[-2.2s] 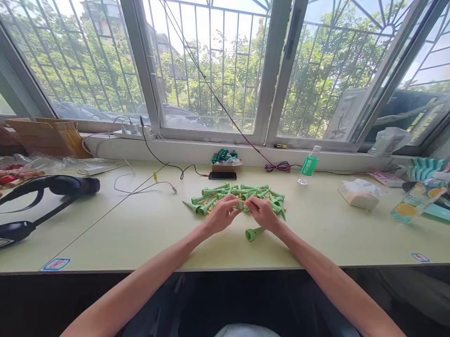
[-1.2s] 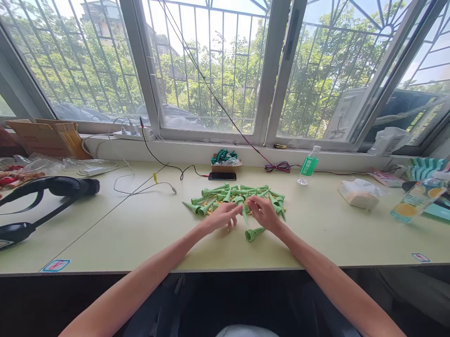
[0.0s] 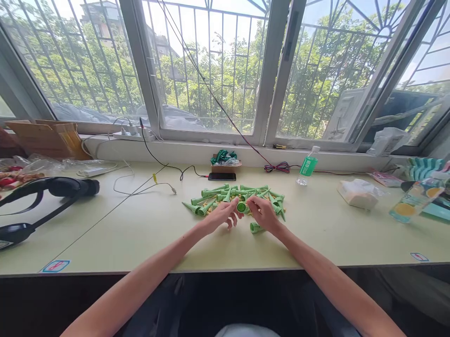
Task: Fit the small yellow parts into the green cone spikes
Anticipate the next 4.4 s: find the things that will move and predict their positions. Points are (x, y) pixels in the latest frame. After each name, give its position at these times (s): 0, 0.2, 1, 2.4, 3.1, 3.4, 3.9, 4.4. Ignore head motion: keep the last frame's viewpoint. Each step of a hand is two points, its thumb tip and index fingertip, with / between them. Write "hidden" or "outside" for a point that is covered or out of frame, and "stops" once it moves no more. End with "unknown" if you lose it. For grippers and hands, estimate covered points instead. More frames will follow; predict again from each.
left hand: (240, 198)/(240, 217) (241, 201)/(240, 215) (244, 210)/(241, 210) (243, 210)/(237, 215) (242, 204)/(238, 214) (237, 198)/(243, 222) (240, 202)/(242, 215) (245, 214)/(238, 215)

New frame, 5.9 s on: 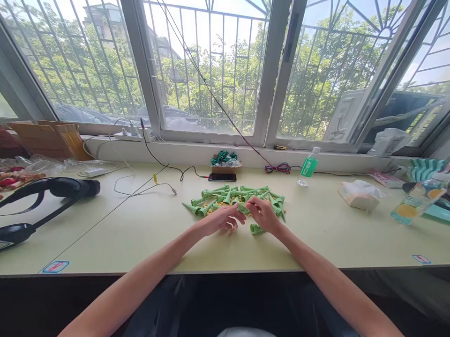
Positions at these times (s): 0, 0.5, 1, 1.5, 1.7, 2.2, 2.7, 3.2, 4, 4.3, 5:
left hand: (240, 203)/(246, 220) (242, 208)/(241, 220) (243, 212)/(239, 218) (245, 214)/(235, 217) (245, 216)/(237, 216) (243, 214)/(243, 208) (243, 210)/(239, 210) (239, 200)/(240, 216) (241, 210)/(241, 212) (243, 214)/(241, 211) (243, 208)/(238, 214)

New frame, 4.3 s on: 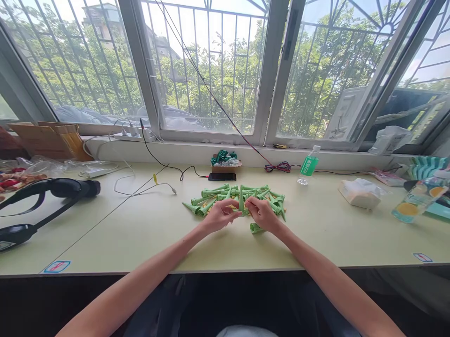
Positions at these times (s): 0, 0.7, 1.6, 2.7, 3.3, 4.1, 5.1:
green cone spike: (241, 203) (244, 204) (242, 208) (242, 215) (243, 212) (241, 203) (241, 209)
left hand: (243, 213)/(241, 211) (243, 208)/(238, 214) (240, 203)/(244, 221) (243, 213)/(237, 220) (245, 215)/(238, 219) (244, 209)/(238, 213) (244, 212)/(236, 219)

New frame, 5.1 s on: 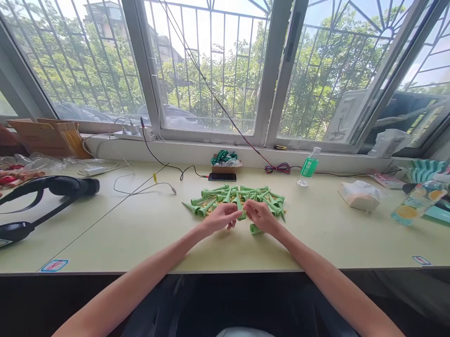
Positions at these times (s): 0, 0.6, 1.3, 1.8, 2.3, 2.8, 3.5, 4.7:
left hand: (244, 212)/(236, 219) (243, 213)/(241, 218) (244, 210)/(238, 209) (240, 202)/(244, 219) (240, 206)/(242, 220) (243, 211)/(238, 221) (243, 213)/(235, 219) (240, 211)/(243, 208)

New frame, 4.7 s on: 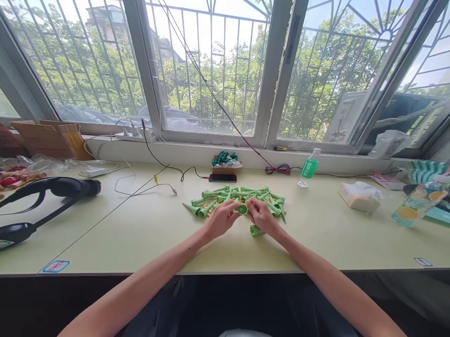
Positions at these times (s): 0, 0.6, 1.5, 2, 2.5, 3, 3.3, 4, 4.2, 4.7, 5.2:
left hand: (241, 212)/(244, 209) (241, 203)/(243, 220) (246, 218)/(238, 225) (245, 220)/(242, 221) (244, 219)/(244, 222) (245, 218)/(237, 226) (245, 215)/(240, 227) (245, 218)/(236, 227) (244, 219)/(239, 226) (247, 218)/(237, 228) (245, 214)/(240, 226)

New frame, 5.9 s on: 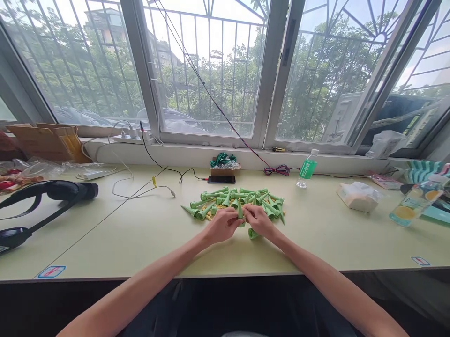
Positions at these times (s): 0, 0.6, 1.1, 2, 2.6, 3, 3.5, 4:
green cone spike: (240, 213) (241, 214) (240, 213) (239, 207) (237, 205) (238, 206) (237, 205) (232, 206)
left hand: (243, 220)/(235, 229) (244, 216)/(235, 230) (244, 219)/(234, 229) (243, 213)/(237, 220) (240, 211)/(234, 220) (241, 211)/(232, 221) (239, 210)/(235, 217) (236, 213)/(230, 215)
right hand: (242, 209)/(250, 218) (242, 209)/(249, 219) (243, 209)/(250, 218) (241, 209)/(245, 216) (240, 215)/(241, 216) (240, 215)/(241, 218) (240, 214)/(239, 215) (241, 220)/(246, 220)

